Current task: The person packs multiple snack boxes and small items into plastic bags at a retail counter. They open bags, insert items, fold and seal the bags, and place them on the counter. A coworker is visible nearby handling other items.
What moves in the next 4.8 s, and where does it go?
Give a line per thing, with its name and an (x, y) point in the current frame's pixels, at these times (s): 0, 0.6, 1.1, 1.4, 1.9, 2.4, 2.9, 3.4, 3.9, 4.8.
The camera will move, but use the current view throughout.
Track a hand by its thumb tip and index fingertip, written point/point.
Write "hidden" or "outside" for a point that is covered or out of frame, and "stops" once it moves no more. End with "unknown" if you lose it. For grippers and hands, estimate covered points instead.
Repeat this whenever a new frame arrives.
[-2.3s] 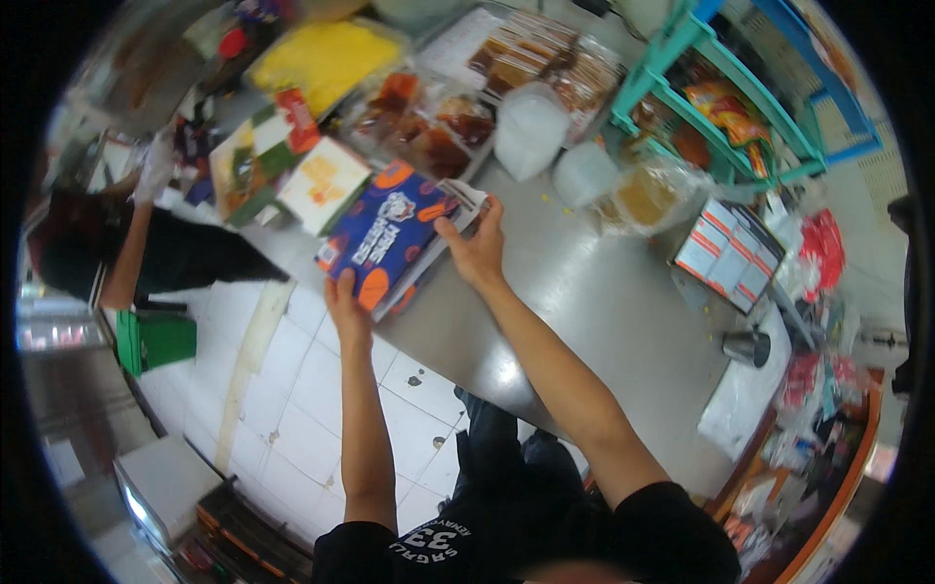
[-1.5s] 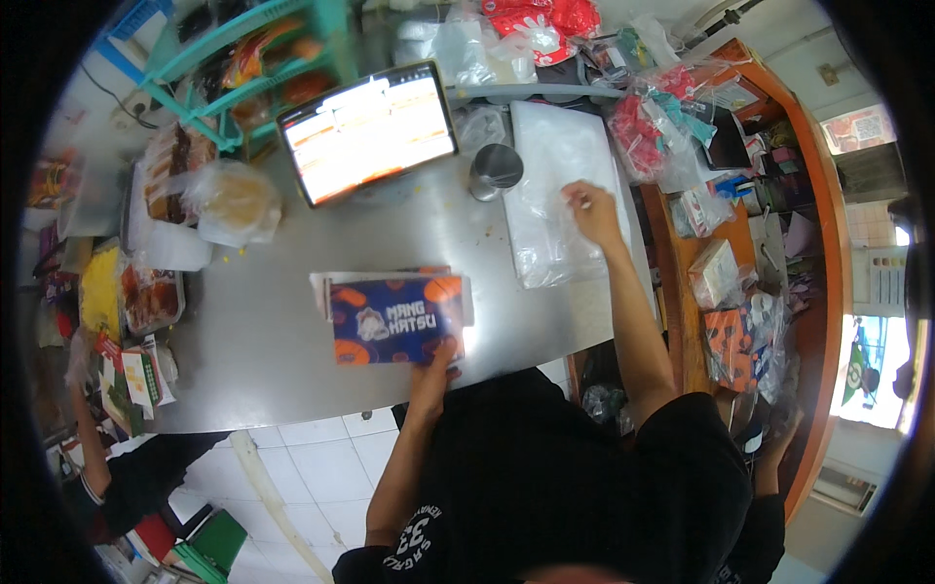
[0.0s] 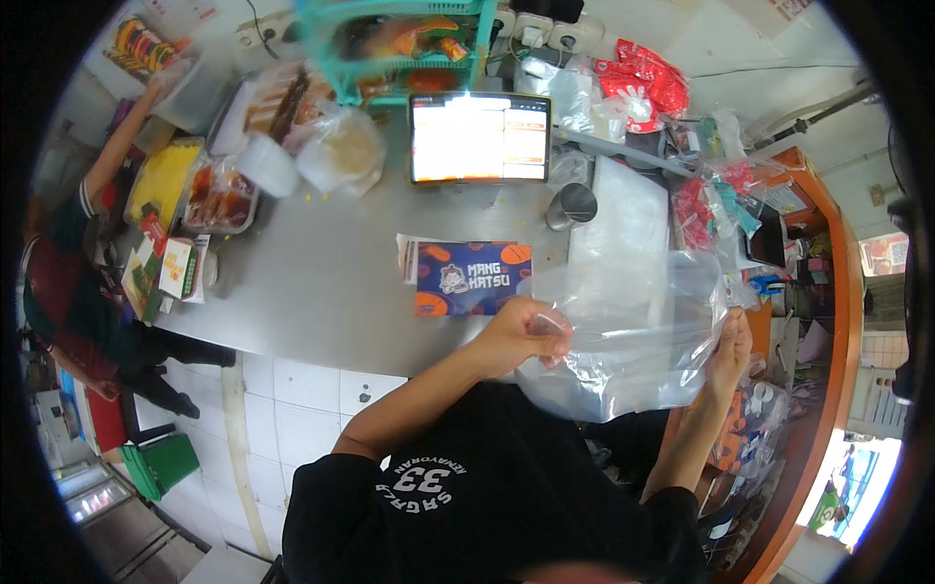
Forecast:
blue and orange Mang Katsu box: (473, 279) (473, 279) (473, 279) (473, 279) (473, 279) (469, 310) (472, 344) (484, 348) stops
blue and orange Mang Katsu box: hidden hidden hidden hidden hidden (436, 269) (436, 269) (449, 269) (458, 272) (468, 285)
clear plastic carrier bag: (625, 336) (575, 315) (592, 311) (533, 333) (453, 369) (471, 366) (451, 322) (433, 333) (434, 328) (437, 324)
left hand: (563, 342)/(569, 330) (527, 286)/(520, 298) (525, 290)/(527, 280) (464, 324)/(468, 315) (387, 360)/(384, 347) (432, 320)/(439, 328) (431, 331)/(427, 329) (426, 345)/(412, 341) (432, 344)/(425, 342) (433, 339)/(431, 332)
right hand: (730, 310)/(717, 317) (627, 338)/(646, 350) (652, 326)/(660, 352) (604, 359)/(621, 361) (518, 373)/(521, 339) (499, 346)/(465, 274) (478, 357)/(476, 315) (474, 300)/(454, 241) (485, 299)/(456, 229) (474, 279)/(467, 251)

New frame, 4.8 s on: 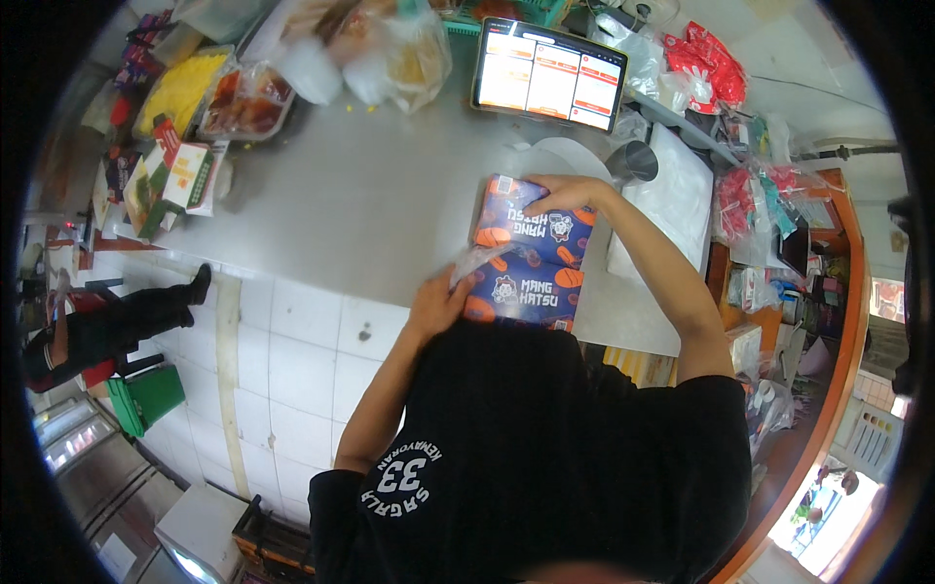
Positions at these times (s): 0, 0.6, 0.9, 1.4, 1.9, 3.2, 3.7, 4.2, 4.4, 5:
blue and orange Mang Katsu box: (523, 292) (521, 297) (489, 301) hidden hidden hidden hidden hidden hidden hidden
blue and orange Mang Katsu box: (535, 220) (583, 215) (568, 283) (548, 284) (533, 297) (532, 286) (535, 285) (514, 300) (511, 294) (495, 279)
clear plastic carrier bag: (476, 263) (481, 262) (485, 260) (478, 258) (483, 269) (500, 291) (510, 288) (501, 298) (503, 289) (493, 278)
left hand: (471, 277)/(467, 270) (470, 279)/(464, 271) (472, 280)/(468, 271) (464, 266)/(455, 267) (455, 286)/(454, 277) (489, 328)/(497, 315) (546, 342)/(582, 300) (523, 349)/(560, 318) (531, 344)/(558, 322) (521, 335)/(528, 316)
right hand: (525, 220)/(516, 191) (590, 206)/(602, 152) (590, 310)/(596, 299) (542, 362)/(565, 334) (521, 346)/(497, 289) (503, 305)/(494, 264) (559, 298)/(567, 295) (540, 308)/(547, 310) (550, 299)/(550, 298) (538, 284)/(541, 287)

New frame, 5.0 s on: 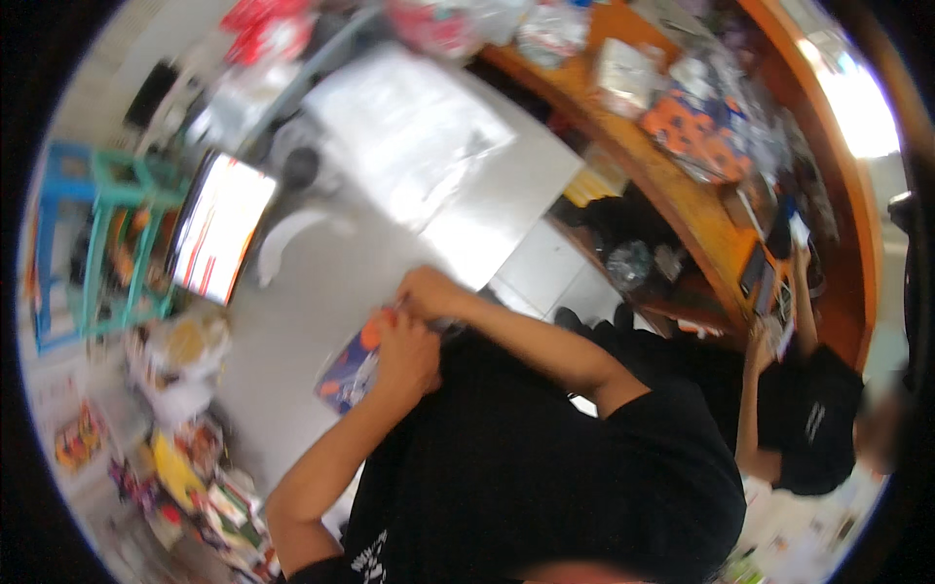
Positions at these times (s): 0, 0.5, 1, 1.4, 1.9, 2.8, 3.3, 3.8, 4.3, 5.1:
blue and orange Mang Katsu box: (365, 362) (376, 361) (365, 375) (365, 375) (365, 375) (363, 373) (319, 410) (258, 474) (350, 380) (239, 441)
clear plastic carrier bag: (368, 358) (371, 359) (371, 368) (372, 366) (379, 357) (360, 367) (322, 403) (280, 467) (368, 374) (263, 425)
white paper receipt: (289, 232) (289, 232) (289, 232) (289, 232) (289, 232) (289, 232) (289, 232) (289, 232) (289, 232) (244, 257)
left hand: (428, 362)/(419, 341) (434, 351)/(421, 326) (302, 278)/(284, 268) (251, 268)/(229, 268) (293, 294)/(286, 301) (346, 396)/(336, 393) (329, 445)/(308, 416) (311, 520)/(282, 471) (315, 421)/(333, 385) (291, 511)/(281, 489)
right hand: (402, 308)/(410, 302) (439, 322)/(444, 315) (432, 337)/(443, 330) (431, 337)/(447, 328) (436, 333)/(452, 322) (388, 299)/(399, 296) (366, 294)/(371, 297) (375, 411)/(359, 390) (379, 285)/(379, 276) (267, 245)/(258, 243)

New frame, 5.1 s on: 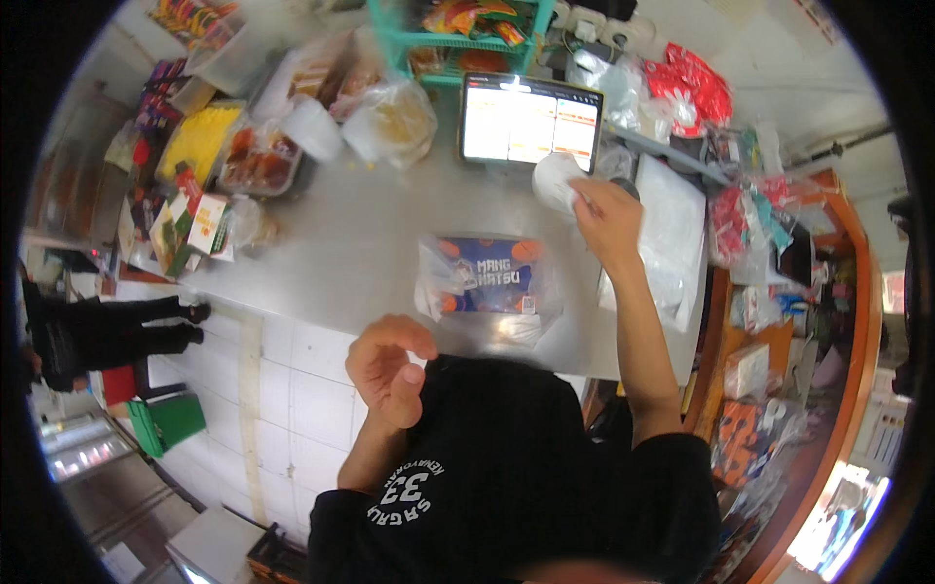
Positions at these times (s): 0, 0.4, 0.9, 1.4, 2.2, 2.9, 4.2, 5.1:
clear plastic carrier bag: (482, 285) (482, 285) (482, 285) (482, 285) (482, 285) (482, 285) (503, 279) (509, 275)
white paper receipt: (560, 181) (625, 355) (608, 284) (604, 279) (585, 271) (604, 288) (491, 258) (490, 263)
small clear plastic bag: hidden hidden hidden hidden hidden hidden (613, 91) (655, 115)
left hand: (411, 362)/(408, 332) (596, 289)/(609, 225) (529, 300)/(531, 290) (524, 350)/(531, 338) (561, 255)/(545, 205) (441, 290)/(403, 260) (488, 291)/(492, 260) (494, 307)/(496, 260)
right hand: (581, 202)/(580, 193) (639, 303)/(634, 313) (676, 236)/(662, 213) (651, 185)/(639, 162) (613, 271)/(628, 210) (608, 292)/(605, 273) (505, 294)/(508, 249) (657, 112)/(663, 114)

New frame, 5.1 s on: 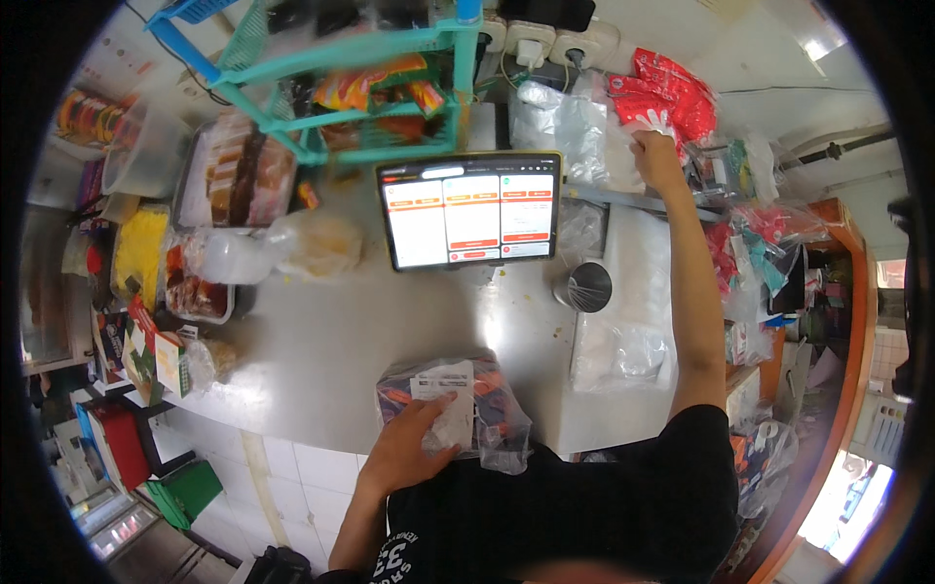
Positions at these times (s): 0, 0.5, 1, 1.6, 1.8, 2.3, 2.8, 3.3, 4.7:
clear plastic carrier bag: (467, 412) (455, 419) (455, 419) (455, 419) (455, 419) (455, 419) (426, 421) (455, 399) (451, 411)
white paper receipt: (446, 404) (444, 414) (444, 414) (459, 381) (471, 375) (471, 375) (471, 375) (452, 362) (448, 358)
small clear plastic bag: (627, 158) (659, 125) (475, 320) (516, 454) (529, 464) (390, 409) (388, 441) (471, 400) hidden
left hand: (456, 449)/(451, 397) (392, 469)/(380, 416) (474, 330)/(477, 304) (450, 432)/(439, 409) (426, 437)/(422, 430) (417, 475)/(405, 463) (345, 453)/(323, 416) (445, 424)/(438, 393) (442, 417)/(439, 393)
right hand: (628, 145)/(636, 146) (679, 78)/(681, 94) (486, 394)/(484, 385) (583, 398)/(563, 390) (597, 391)/(579, 384) (403, 424)/(394, 412) (432, 448)/(411, 419) (476, 418)/(454, 388) (463, 415)/(459, 402)

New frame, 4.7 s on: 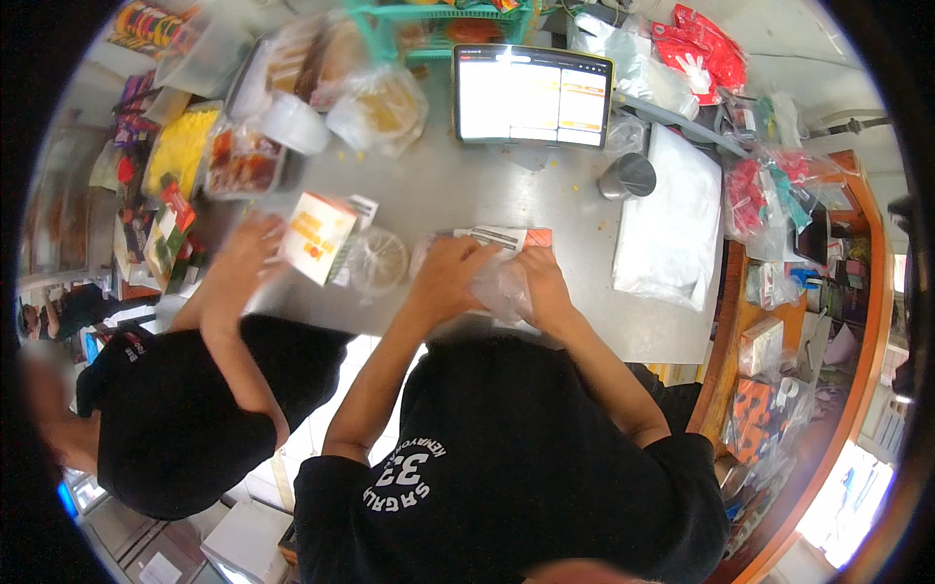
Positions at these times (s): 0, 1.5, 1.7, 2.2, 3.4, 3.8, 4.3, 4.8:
blue and orange Mang Katsu box: (491, 270) (529, 299) (544, 313) (545, 293) stops
clear plastic carrier bag: (497, 283) (516, 332) (518, 320) (544, 311) (548, 311) (546, 312) stops
white paper receipt: (494, 244) hidden hidden (550, 266) (557, 274) (557, 276) (558, 273) hidden
left hand: (489, 283)/(491, 253) (542, 320)/(544, 279) (561, 329)/(567, 312) (566, 313)/(563, 307) (571, 313)/(570, 304) (569, 312)/(566, 306) (567, 310)/(568, 302) (563, 301)/(563, 296)
right hand: (509, 286)/(508, 269) (512, 339)/(501, 324) (527, 337)/(520, 316) (644, 177)/(650, 170) (579, 87)/(575, 79) (570, 117)/(566, 98) (551, 141)/(545, 125) (577, 273)/(578, 271)

